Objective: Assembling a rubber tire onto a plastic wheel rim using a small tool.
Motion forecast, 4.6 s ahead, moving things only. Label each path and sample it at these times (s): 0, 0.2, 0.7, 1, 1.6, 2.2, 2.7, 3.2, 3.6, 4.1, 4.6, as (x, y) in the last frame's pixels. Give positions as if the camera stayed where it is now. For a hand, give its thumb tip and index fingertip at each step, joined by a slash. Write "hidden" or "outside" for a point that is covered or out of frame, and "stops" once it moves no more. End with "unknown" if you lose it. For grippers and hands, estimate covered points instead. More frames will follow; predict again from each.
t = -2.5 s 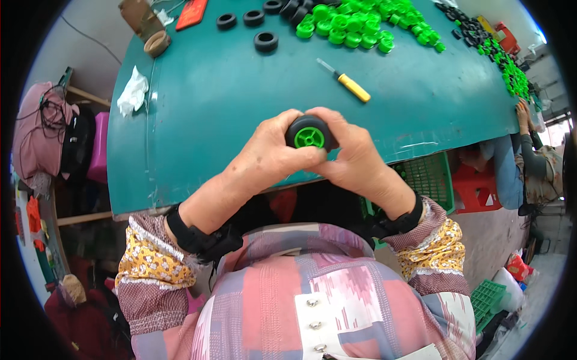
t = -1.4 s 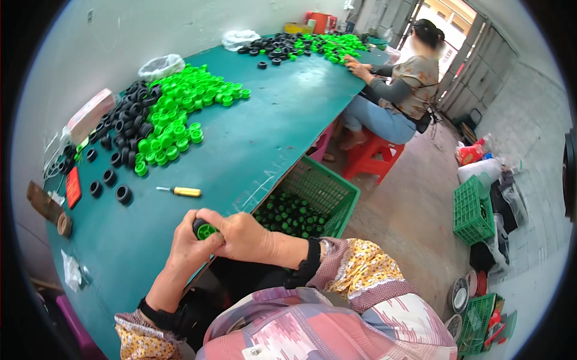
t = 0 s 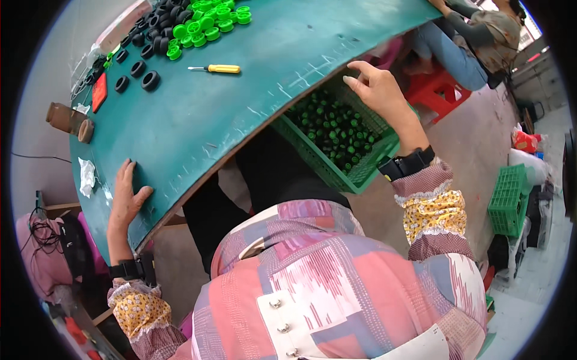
black rubber tire: (151, 80) (151, 80) (151, 80) (151, 80) (151, 80) (156, 78) (157, 103) (161, 136) (138, 114) (164, 98) (161, 102)
green plastic wheel rim: hidden hidden hidden hidden (204, 102) (207, 104) (207, 104) (207, 104) (184, 93) (180, 88) (178, 98)
left hand: (147, 191)/(133, 163) (155, 191)/(138, 165) (162, 193)/(142, 170) (162, 192)/(143, 169) (154, 185)/(139, 160) (165, 87)/(156, 73) (149, 162)/(144, 150) (169, 150)/(165, 127) (133, 112)/(153, 98) (158, 95)/(177, 83) (170, 98)/(184, 88)
right hand: (349, 81)/(353, 69) (297, 59)/(297, 46) (222, 27)/(223, 16) (225, 26)/(222, 15) (219, 112)/(205, 90) (230, 116)/(226, 98) (230, 114)/(227, 99) (224, 111)/(210, 85) (188, 104)/(184, 88) (186, 101)/(178, 81) (186, 109)/(172, 84)

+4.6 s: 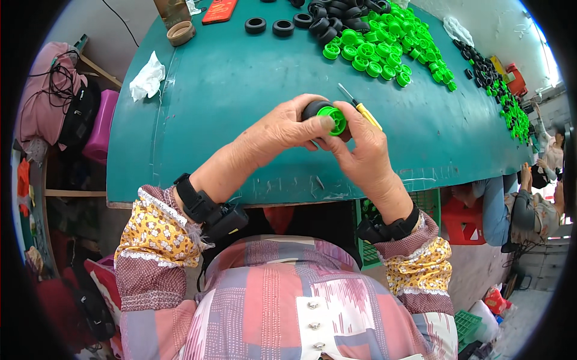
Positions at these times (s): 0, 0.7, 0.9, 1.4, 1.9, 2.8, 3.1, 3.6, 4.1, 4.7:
black rubber tire: (318, 113) (226, 113) (228, 114) (266, 107) (303, 103) (317, 111) (307, 114) (308, 123) (325, 127) (321, 138)
green plastic wheel rim: (331, 121) (225, 102) (228, 105) (267, 105) (303, 113) (321, 124) (312, 128) (309, 138) (326, 138) (320, 145)
left hand: (330, 119)/(333, 108) (220, 100)/(232, 100) (221, 100)/(236, 100) (270, 98)/(282, 94) (307, 113)/(314, 93) (327, 137)/(331, 106) (318, 137)/(321, 105) (320, 145)/(326, 118) (335, 151)/(337, 119) (330, 153)/(328, 127)
right hand: (326, 135)/(336, 103) (374, 150)/(379, 144) (379, 152)/(381, 148) (336, 152)/(342, 126) (312, 126)/(315, 102) (321, 140)/(324, 113) (317, 142)/(314, 115) (329, 129)/(312, 126) (343, 140)/(331, 129) (324, 151)/(321, 139)

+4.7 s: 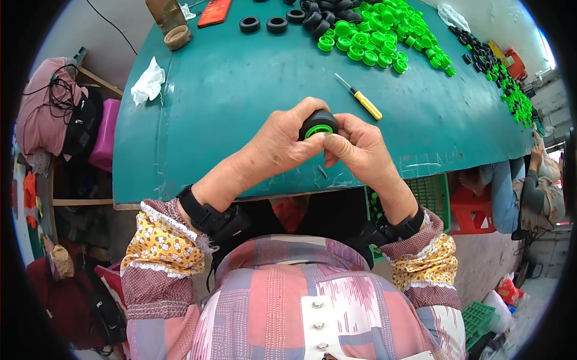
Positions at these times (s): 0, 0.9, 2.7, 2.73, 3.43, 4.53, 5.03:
black rubber tire: (318, 124) (327, 131) (330, 123) (330, 122) (334, 129) (295, 136) (327, 129)
green plastic wheel rim: (318, 132) (328, 137) (329, 128) (329, 128) (333, 136) (296, 144) (327, 138)
left hand: (329, 140)/(325, 114) (326, 141)/(327, 124) (321, 129)/(328, 100) (321, 128)/(329, 100) (331, 135)/(337, 107) (299, 146)/(293, 124) (332, 144)/(328, 116)
right hand: (322, 137)/(320, 126) (341, 142)/(330, 129) (324, 136)/(329, 112) (325, 135)/(329, 112) (338, 130)/(333, 120) (303, 140)/(296, 129) (337, 136)/(329, 117)

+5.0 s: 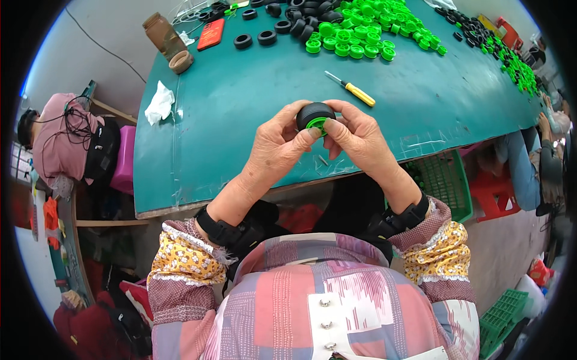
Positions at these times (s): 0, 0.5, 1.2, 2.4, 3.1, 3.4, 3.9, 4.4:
black rubber tire: (316, 118) (328, 120) (283, 125) (289, 104) (288, 118) (281, 123) (273, 123) hidden
green plastic wheel rim: (317, 126) (328, 132) hidden (292, 110) (293, 121) (287, 125) hidden hidden
left hand: (321, 130)/(315, 107) (326, 137)/(327, 109) (289, 129)/(279, 122) (299, 115)/(294, 106) (293, 130)/(289, 120) (288, 134)/(282, 126) (279, 129)/(274, 119) (357, 46)/(352, 57)
right hand: (325, 122)/(318, 109) (337, 125)/(331, 107) (291, 124)/(285, 114) (295, 97)/(290, 92) (289, 104)/(282, 106) (288, 105)/(279, 108) (282, 113)/(279, 105) (374, 41)/(360, 42)

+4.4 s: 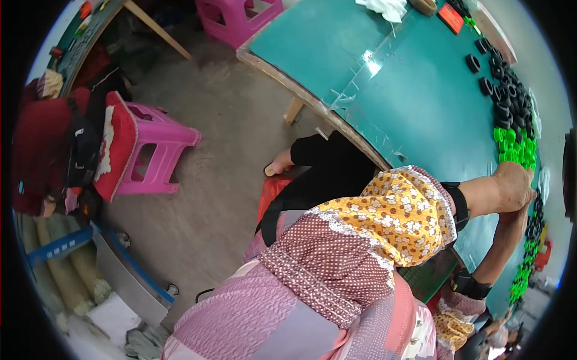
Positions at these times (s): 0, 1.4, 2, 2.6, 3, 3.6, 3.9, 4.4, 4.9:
black rubber tire: hidden hidden (501, 190) (494, 197) (489, 194) (490, 171) (496, 178) (504, 187) (499, 185)
green plastic wheel rim: hidden hidden (501, 194) (493, 201) (488, 197) (489, 176) (496, 182) (506, 185) (500, 184)
left hand: (530, 197)/(519, 190) (514, 197)/(512, 195) (499, 197)/(495, 192) (491, 206)/(488, 195) (487, 206)/(480, 195) (504, 174)/(495, 167) (509, 174)/(498, 170) (524, 175)/(507, 168) (514, 169)/(504, 168)
right hand: (531, 200)/(523, 182) (518, 193)/(513, 180) (515, 198)/(510, 184) (508, 199)/(499, 193) (503, 195)/(490, 192) (496, 183)/(485, 174) (511, 183)/(500, 174) (519, 185)/(503, 175) (514, 181)/(501, 175)

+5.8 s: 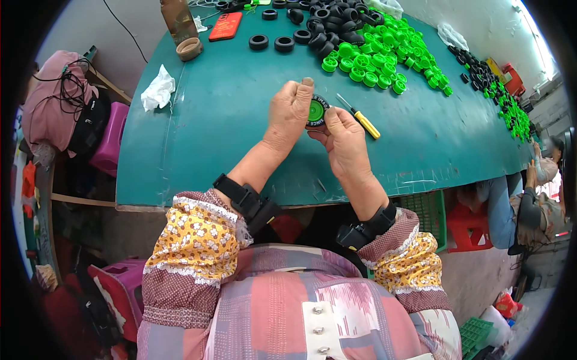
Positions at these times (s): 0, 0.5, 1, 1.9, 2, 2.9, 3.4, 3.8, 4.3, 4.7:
black rubber tire: (316, 111) (305, 112) (322, 117) (316, 98) (309, 96) (307, 103) (296, 131) (296, 124) (305, 115) (310, 116)
green plastic wheel rim: (315, 111) (305, 112) (321, 116) (317, 99) (309, 96) (307, 103) (296, 132) (297, 125) (306, 117) (312, 118)
left hand: (309, 82)/(308, 99) (297, 79)/(298, 104) (321, 88)/(309, 109) (297, 77)/(305, 99) (285, 78)/(305, 101) (297, 82)/(300, 98) (291, 126)/(294, 123) (292, 112)/(291, 107) (312, 121)/(306, 112) (317, 126)/(313, 113)
right hand: (331, 104)/(319, 107) (316, 100)/(304, 103) (331, 104)/(313, 111) (334, 89)/(319, 94) (328, 87)/(319, 90) (323, 91)/(310, 99) (306, 122)/(300, 119) (310, 112)/(300, 115) (322, 104)/(305, 114) (327, 102)/(311, 120)

